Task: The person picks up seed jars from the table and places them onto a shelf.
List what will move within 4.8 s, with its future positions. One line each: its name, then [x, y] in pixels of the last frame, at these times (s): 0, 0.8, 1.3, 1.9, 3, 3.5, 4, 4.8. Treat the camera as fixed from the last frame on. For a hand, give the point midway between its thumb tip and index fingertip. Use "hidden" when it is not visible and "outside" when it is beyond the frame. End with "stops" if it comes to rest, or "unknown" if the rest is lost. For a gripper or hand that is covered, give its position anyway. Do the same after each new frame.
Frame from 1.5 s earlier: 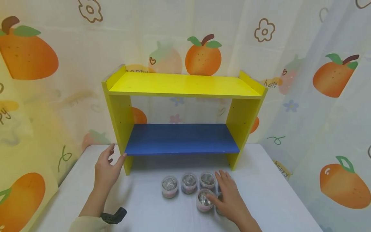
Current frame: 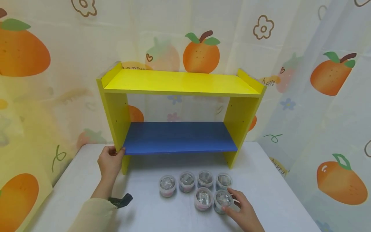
seed jar with blue label: [223, 201] [222, 201] [223, 201] [232, 183] [226, 139] [225, 134] stops
right hand: [219, 195] [219, 198] [220, 198] [228, 176] [223, 136] [222, 132] stops

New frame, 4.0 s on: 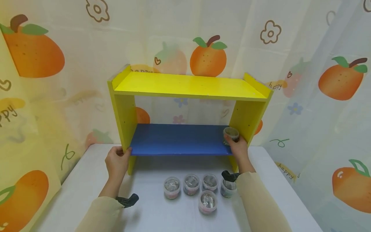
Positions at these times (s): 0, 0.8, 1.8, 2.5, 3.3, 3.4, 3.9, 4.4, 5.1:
right hand: [227, 133] [228, 134] [233, 165] [229, 178] [225, 184] [224, 184] [224, 183] [224, 182] [228, 176]

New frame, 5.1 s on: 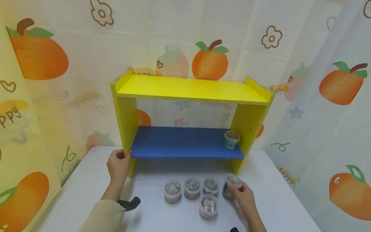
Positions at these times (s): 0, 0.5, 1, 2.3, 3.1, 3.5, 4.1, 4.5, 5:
seed jar with blue label: [232, 186] [229, 173] [214, 159] [190, 145] [186, 137] stops
right hand: [229, 179] [225, 169] [210, 156] [184, 143] [181, 135] stops

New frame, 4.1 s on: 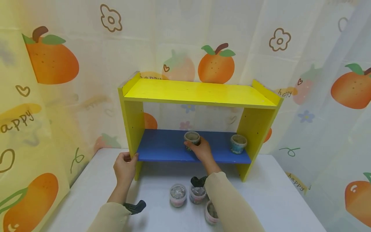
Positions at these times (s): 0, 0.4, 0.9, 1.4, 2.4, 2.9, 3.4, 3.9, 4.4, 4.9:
right hand: [187, 138] [188, 138] [187, 139] [187, 139] [189, 141] [190, 145] [191, 151] [189, 158] [179, 171] [175, 185]

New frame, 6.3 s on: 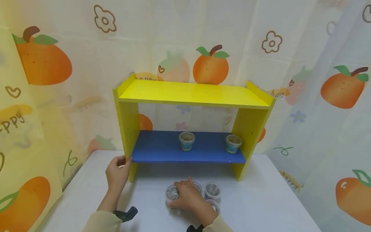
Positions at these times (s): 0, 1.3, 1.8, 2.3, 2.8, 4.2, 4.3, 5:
seed jar with pink label: [173, 196] [168, 186] [167, 162] [162, 153] [154, 147] [150, 142] stops
right hand: [169, 193] [163, 182] [162, 156] [158, 149] [149, 144] [145, 141] stops

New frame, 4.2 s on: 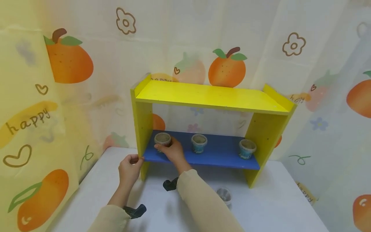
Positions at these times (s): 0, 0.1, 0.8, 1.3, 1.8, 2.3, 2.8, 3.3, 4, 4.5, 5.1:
seed jar with pink label: [205, 196] [205, 196] [205, 196] [205, 196] [205, 196] [205, 196] [205, 196] [204, 196] [203, 197] [201, 189] [211, 176]
right hand: [158, 141] [158, 141] [158, 142] [167, 149] [184, 162] [197, 179] [201, 191] [200, 193] [198, 195] [195, 185] [207, 168]

